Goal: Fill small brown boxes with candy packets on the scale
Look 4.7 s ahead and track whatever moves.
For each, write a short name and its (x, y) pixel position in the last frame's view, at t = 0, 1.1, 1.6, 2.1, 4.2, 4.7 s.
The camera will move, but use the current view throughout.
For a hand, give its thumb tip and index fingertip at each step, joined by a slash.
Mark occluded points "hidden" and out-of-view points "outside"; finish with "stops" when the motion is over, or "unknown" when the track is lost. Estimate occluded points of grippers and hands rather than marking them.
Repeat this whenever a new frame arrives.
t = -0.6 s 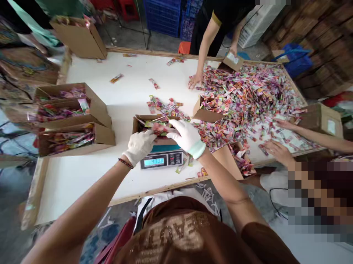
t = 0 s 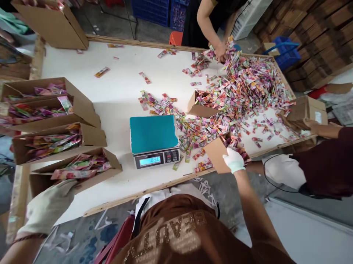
small brown box of candy: (74, 172) (39, 123) stops
small brown box of candy: (225, 153) (151, 128) (151, 128) (153, 127) (50, 149) (50, 149)
small brown box of candy: (203, 105) (203, 105) (203, 105) (203, 105) (149, 130) (142, 141)
left hand: (73, 191)/(80, 185) (108, 199)/(106, 195) (124, 163)/(124, 159) (157, 131)/(155, 129) unknown

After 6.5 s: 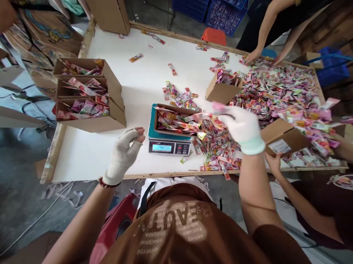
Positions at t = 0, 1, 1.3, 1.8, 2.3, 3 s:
left hand: (143, 137)/(144, 134) (213, 118)/(219, 114) (200, 118)/(205, 110) (172, 131)/(174, 128) (155, 130)/(156, 124) (142, 134)/(144, 129)
right hand: (219, 113)/(214, 111) (256, 120)/(254, 116) (226, 130)/(230, 121) (191, 128)/(195, 130) (228, 123)/(227, 128) (185, 127)/(184, 121)

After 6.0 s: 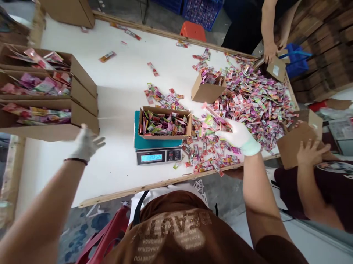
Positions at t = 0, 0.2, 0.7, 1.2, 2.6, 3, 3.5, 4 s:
small brown box of candy: (165, 123) (165, 123) (165, 123) (165, 123) (165, 123) (165, 123) (165, 124) (162, 130)
handful of colorful candy packets: (214, 119) (188, 116) (232, 134) (214, 131) (228, 143) hidden hidden hidden
right hand: (213, 132)/(213, 124) (191, 129)/(190, 109) (230, 142)/(232, 138) (206, 135)/(204, 131) (222, 146)/(225, 150) (207, 142)/(208, 134) (190, 130)/(190, 132) (184, 102)/(185, 104)

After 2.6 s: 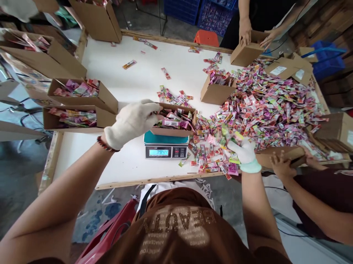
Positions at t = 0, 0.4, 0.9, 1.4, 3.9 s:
small brown box of candy: (172, 121) (172, 121) (172, 120) (169, 125) (84, 136)
small brown box of candy: (217, 89) (217, 89) (217, 89) (217, 89) (198, 99)
left hand: (161, 116)/(161, 112) (138, 115)/(137, 112) (172, 123)/(173, 121) (166, 127)/(169, 131) (84, 144)/(92, 145)
right hand: (224, 141)/(228, 147) (211, 139)/(213, 131) (193, 125)/(193, 127) (187, 97)/(188, 100) (193, 107)/(198, 112)

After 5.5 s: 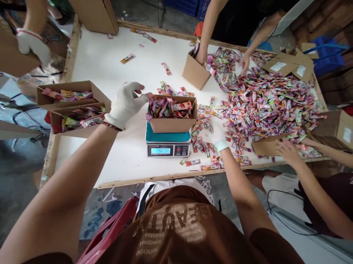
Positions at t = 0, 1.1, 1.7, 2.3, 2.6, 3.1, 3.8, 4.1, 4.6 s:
small brown box of candy: (172, 114) (172, 114) (172, 114) (172, 114) (172, 114) (172, 114) (94, 148) (93, 137) (92, 98)
small brown box of candy: (270, 145) (270, 145) (252, 148) (236, 151) (237, 151) (237, 151) (169, 114) (165, 111) (165, 111)
left hand: (147, 95)/(143, 91) (165, 97)/(164, 104) (149, 109)/(144, 107) (151, 108)/(151, 107) (157, 102)/(151, 103) (191, 110)/(184, 108) (94, 159)/(98, 159) (98, 148)/(101, 148) (133, 110)/(132, 112)
right hand: (204, 125)/(205, 118) (198, 104)/(191, 106) unknown

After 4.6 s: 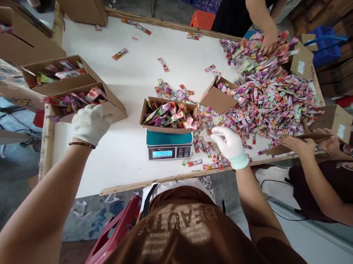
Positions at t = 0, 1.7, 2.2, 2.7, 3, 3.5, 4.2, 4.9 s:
small brown box of candy: (85, 104) (72, 92) stops
small brown box of candy: (169, 116) (174, 123) (118, 137) (85, 123) (88, 120) stops
small brown box of candy: (219, 96) hidden hidden hidden (162, 126) (171, 136) stops
left hand: (133, 117)/(132, 119) (178, 138)/(176, 134) (120, 154)/(122, 152) (102, 131)/(95, 128) (111, 128)/(113, 125) (123, 114)/(123, 107) (161, 106)/(163, 106) (175, 124)/(173, 122)

